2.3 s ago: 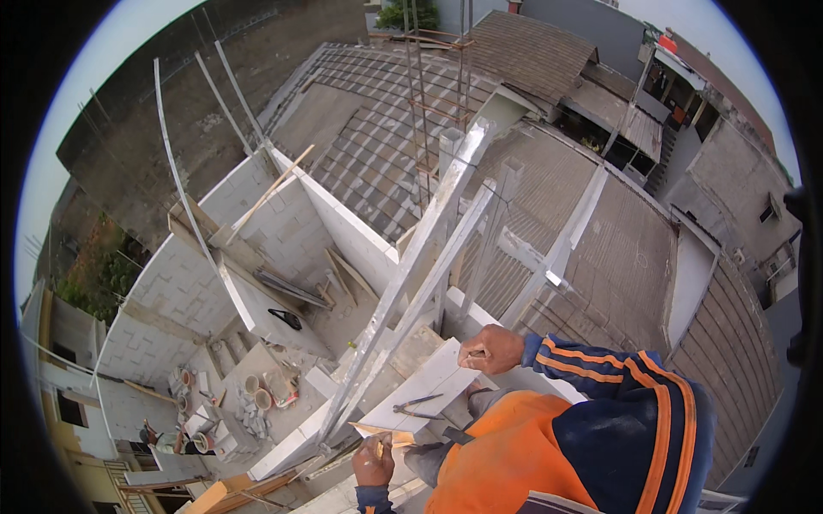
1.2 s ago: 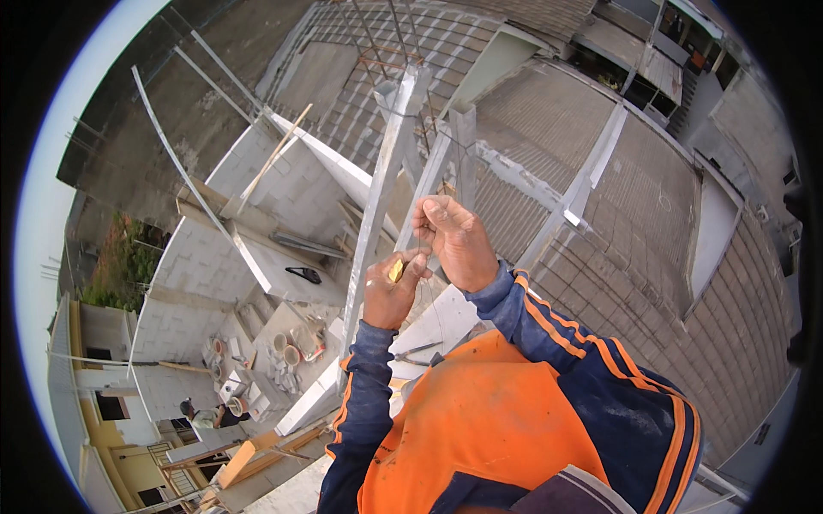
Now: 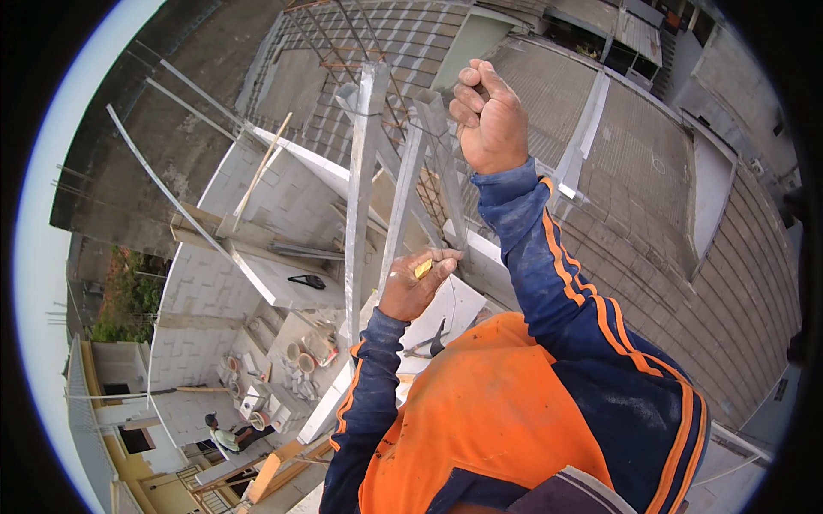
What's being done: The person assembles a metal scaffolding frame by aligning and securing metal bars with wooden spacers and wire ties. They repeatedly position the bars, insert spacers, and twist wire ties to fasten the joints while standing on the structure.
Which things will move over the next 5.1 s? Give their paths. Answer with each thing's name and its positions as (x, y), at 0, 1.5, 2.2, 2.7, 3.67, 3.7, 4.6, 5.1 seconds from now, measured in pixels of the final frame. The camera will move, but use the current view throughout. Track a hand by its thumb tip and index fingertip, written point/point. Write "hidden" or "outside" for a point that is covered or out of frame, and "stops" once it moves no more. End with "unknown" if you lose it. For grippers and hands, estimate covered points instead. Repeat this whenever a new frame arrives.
short yellow wooden slat: (422, 270) (296, 270) (290, 263) (382, 289) (357, 266) (353, 265) (375, 288) (332, 268)
thin tie wire: (460, 193) (381, 229) (350, 239) (402, 230) (381, 247) (380, 247) (399, 251) (376, 246)
left hand: (452, 261)/(452, 256) (321, 247)/(324, 242) (244, 231)/(249, 221) (366, 227)/(368, 227) (331, 216)/(338, 209) (326, 216)/(332, 209) (377, 234)/(379, 234) (332, 224)/(338, 234)
right hand: (487, 65)/(475, 63) (442, 216)/(436, 214) (438, 243)/(433, 243) (433, 238)/(420, 228) (429, 269)/(415, 261) (429, 271)/(416, 263) (427, 271)/(417, 267) (439, 270)/(420, 258)

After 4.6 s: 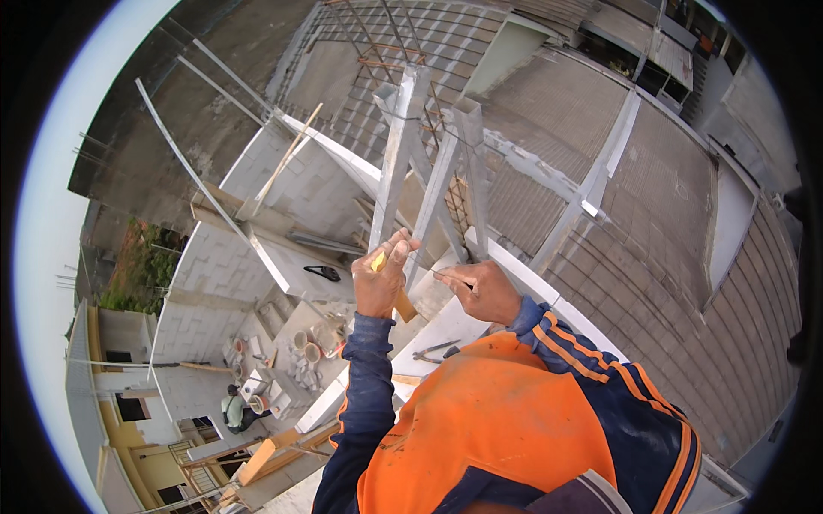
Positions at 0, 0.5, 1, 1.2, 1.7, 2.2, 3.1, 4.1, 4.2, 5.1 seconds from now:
short yellow wooden slat: (396, 296) (355, 272) (331, 264) (323, 257) (340, 218) (381, 228) (385, 197) (423, 227) (423, 228) (407, 230)
thin tie wire: (424, 261) (402, 254) (392, 249) (392, 238) (382, 265) (414, 207) (441, 223) (454, 198) (455, 197) (436, 205)
left hand: (404, 242)/(405, 241) (359, 228)/(364, 238) (316, 212)/(323, 216) (302, 209)/(308, 210) (363, 198)/(361, 194) (406, 217)/(409, 210) (394, 176)/(395, 169) (447, 213)/(451, 208) (448, 211)/(451, 207) (425, 210)/(426, 211)
right hand: (450, 284)/(440, 278) (462, 284)/(444, 270) (475, 278)/(469, 267) (482, 275)/(476, 255) (495, 254)/(499, 239) (432, 207)/(429, 201) (436, 187)/(421, 189) (465, 160)/(463, 156) (467, 158)/(465, 153) (448, 214)/(444, 199)

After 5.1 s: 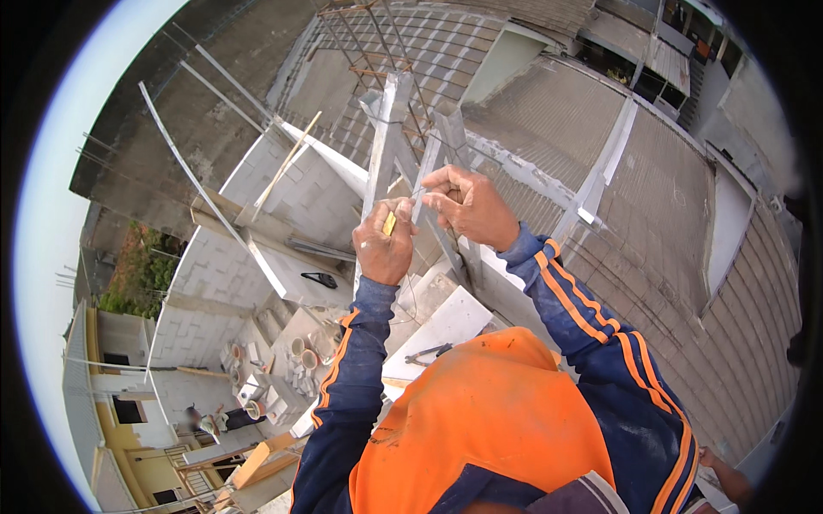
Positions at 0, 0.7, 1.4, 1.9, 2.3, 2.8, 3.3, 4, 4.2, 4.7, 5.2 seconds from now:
short yellow wooden slat: (390, 225) (347, 205) (393, 221) (433, 235) (413, 249) (410, 217) (401, 284) (371, 253) (347, 249) (351, 261) (411, 260)
thin tie wire: (417, 200) (396, 240) (424, 221) (448, 205) (441, 198) (432, 218) (415, 220) (398, 241) (385, 249) (408, 281) (450, 280)
left hand: (406, 205)/(408, 207) (297, 175)/(305, 168) (430, 115)/(436, 109) (427, 178)/(439, 181) (433, 199)/(440, 199) (438, 210)/(439, 215) (406, 218)/(417, 221) (393, 236)/(398, 241) (365, 231)/(372, 239) (367, 237)/(370, 236) (390, 218)/(394, 216)
right hand: (428, 208)/(425, 195) (428, 259)/(425, 276) (477, 267)/(475, 261) (484, 246)/(510, 210) (454, 195)/(457, 194) (436, 190)/(427, 184) (422, 233)/(418, 215) (410, 257)/(408, 230) (404, 271)/(397, 250) (443, 304)/(427, 303) (499, 279)/(491, 288)

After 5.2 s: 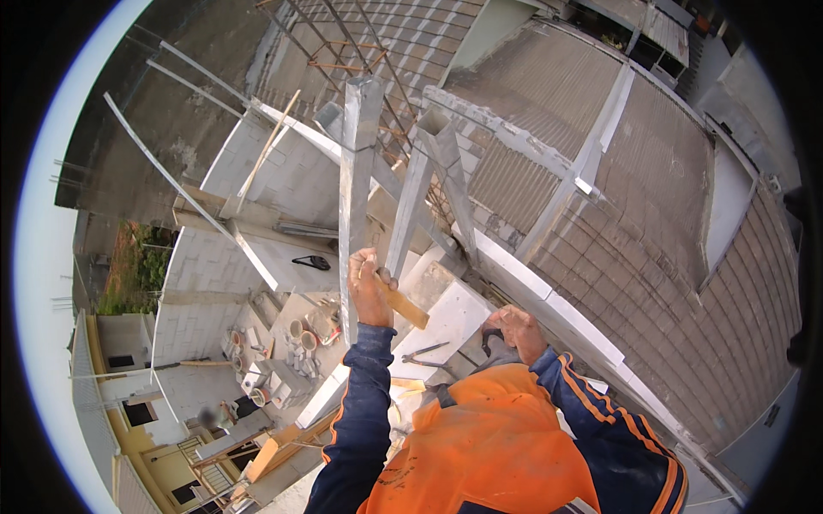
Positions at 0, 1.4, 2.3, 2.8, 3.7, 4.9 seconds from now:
short yellow wooden slat: (399, 302) (409, 214) (416, 215) (426, 229) (510, 287) (498, 286)
thin tie wire: (444, 308) (449, 214) (447, 224) (458, 241) (537, 304) (525, 310)
left hand: (370, 255)/(375, 250) (386, 204)/(381, 197) (387, 195)/(385, 188) (382, 279)/(373, 264) (359, 268)/(338, 253) (342, 258)/(337, 255)
right hand: (497, 309)/(488, 315) (440, 243)/(441, 230) (444, 241)/(446, 229) (459, 259)/(461, 247) (532, 324)/(536, 315) (522, 327)/(528, 316)

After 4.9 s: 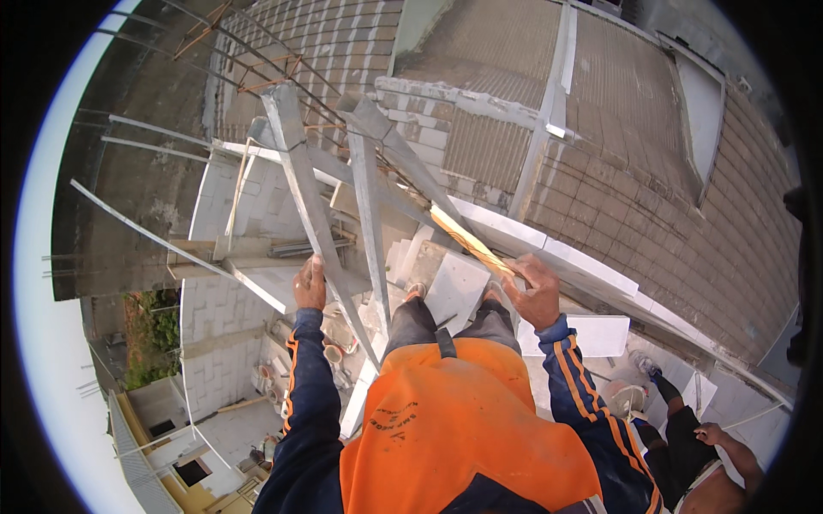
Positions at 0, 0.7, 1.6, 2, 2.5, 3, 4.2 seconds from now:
short yellow wooden slat: (469, 240) (346, 161) (337, 158) (340, 158) (342, 153) stops
thin tie wire: (504, 257) (397, 162) (390, 160) (408, 197) (395, 169) (374, 133) (352, 172)
left hand: (320, 258)/(317, 258) (331, 177)/(333, 147) (335, 173)/(336, 156) (334, 172)/(344, 141) (335, 168)/(358, 130) (343, 172)/(351, 130) (339, 167)/(333, 132)
right hand: (507, 275)/(509, 262) (398, 180)/(398, 164) (387, 174)/(393, 160) (414, 226)/(426, 215) (414, 181)/(408, 160) (376, 143)/(374, 135) (348, 173)/(347, 163)

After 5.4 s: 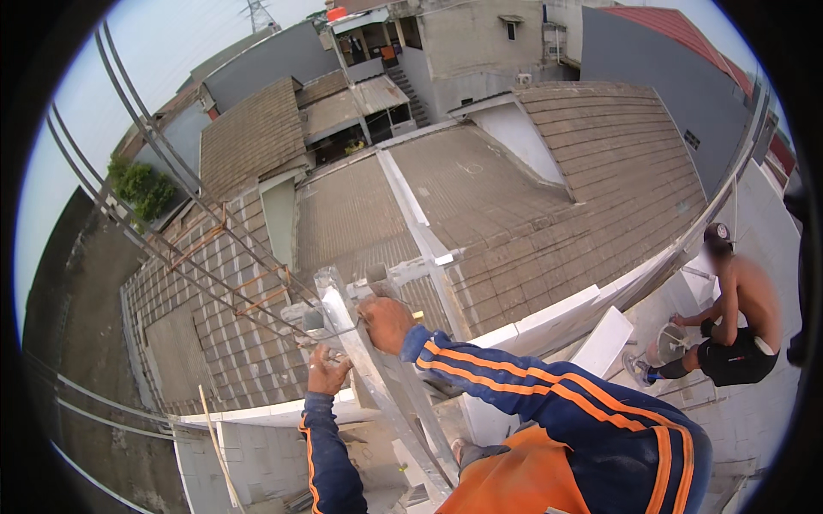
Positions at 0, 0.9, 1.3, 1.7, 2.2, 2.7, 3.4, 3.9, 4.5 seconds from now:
thin tie wire: (352, 329) (350, 331) (351, 334) (363, 346) (366, 350) (371, 345) (369, 353) (360, 365) (355, 367)
left hand: (352, 363)/(323, 344) (351, 359)/(333, 351) (355, 359)/(330, 348) (357, 354)/(346, 348) (364, 354)/(344, 331) (353, 356)/(338, 334) (356, 365)/(349, 359) (352, 375)/(352, 366) (344, 380)/(343, 368)
right hand: (365, 323)/(362, 318) (364, 325)/(360, 320) (368, 328)/(364, 322) (373, 344)/(367, 339) (380, 348)/(371, 345) (384, 347)/(376, 344) (375, 353)/(371, 352) (374, 361)/(367, 352) (369, 364)/(363, 356)

